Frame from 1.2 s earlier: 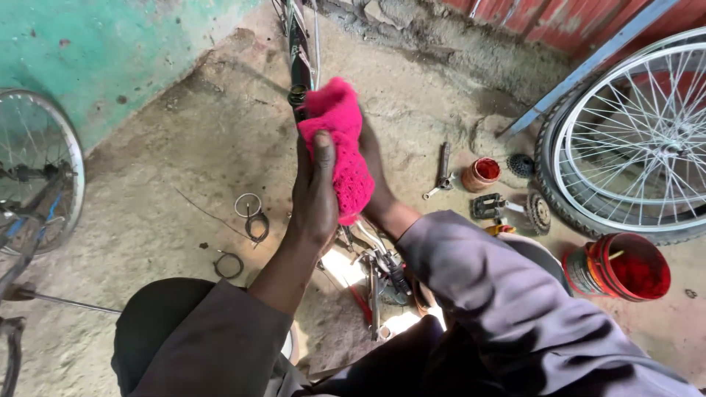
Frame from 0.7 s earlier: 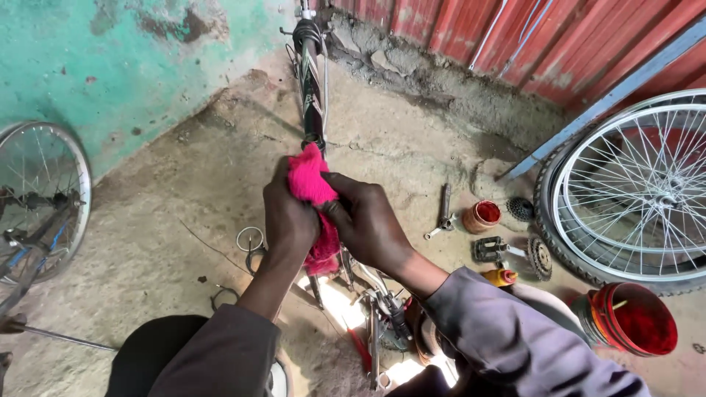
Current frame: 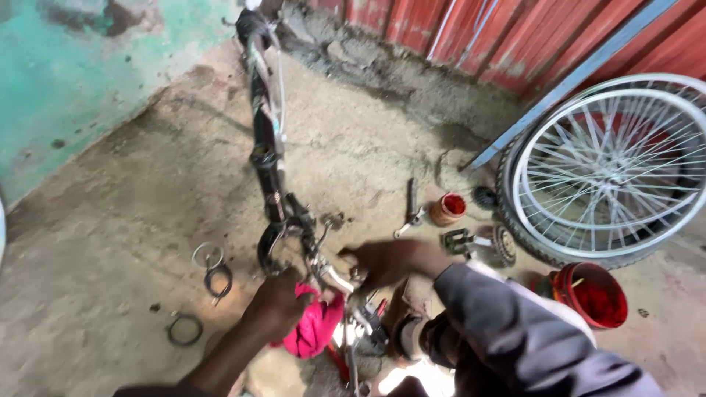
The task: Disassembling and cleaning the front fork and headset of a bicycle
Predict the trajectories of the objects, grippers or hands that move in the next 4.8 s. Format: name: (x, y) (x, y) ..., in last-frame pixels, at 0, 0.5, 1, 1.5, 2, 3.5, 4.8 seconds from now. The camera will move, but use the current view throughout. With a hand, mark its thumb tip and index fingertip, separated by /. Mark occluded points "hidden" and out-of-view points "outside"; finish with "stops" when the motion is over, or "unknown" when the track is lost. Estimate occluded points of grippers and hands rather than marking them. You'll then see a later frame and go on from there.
pink knitted cloth: (313, 325) (327, 270) (311, 347) (304, 368) stops
large adjustable wrench: hidden hidden hidden hidden hidden (509, 361) (272, 194)
left hand: (314, 294)/(299, 292) (327, 239)/(314, 233) (322, 301)/(314, 282) (330, 275)/(331, 256) (485, 210)/(487, 214) (527, 275)/(512, 263) (231, 161)/(278, 161)
right hand: (354, 300)/(337, 251) (325, 270)/(327, 248) (312, 354)/(324, 336) (359, 262)/(359, 260) (463, 281)/(452, 266) (501, 391)/outside (268, 212)/(267, 216)

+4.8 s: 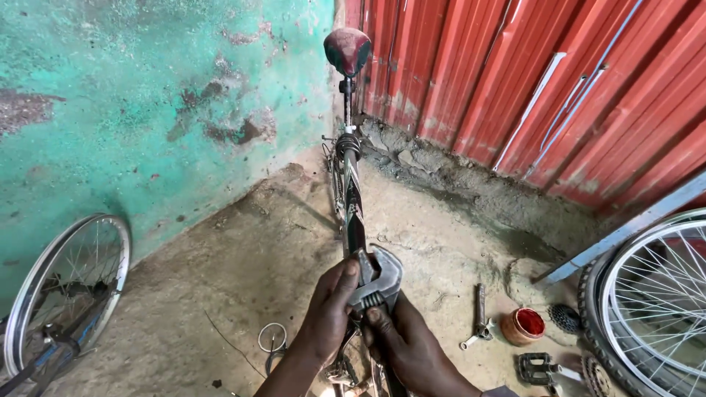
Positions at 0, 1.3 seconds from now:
large adjustable wrench: (376, 293) (381, 310)
left hand: (354, 264)/(385, 265) (349, 284)/(368, 293)
right hand: (370, 309)/(365, 312) (378, 300)/(377, 335)

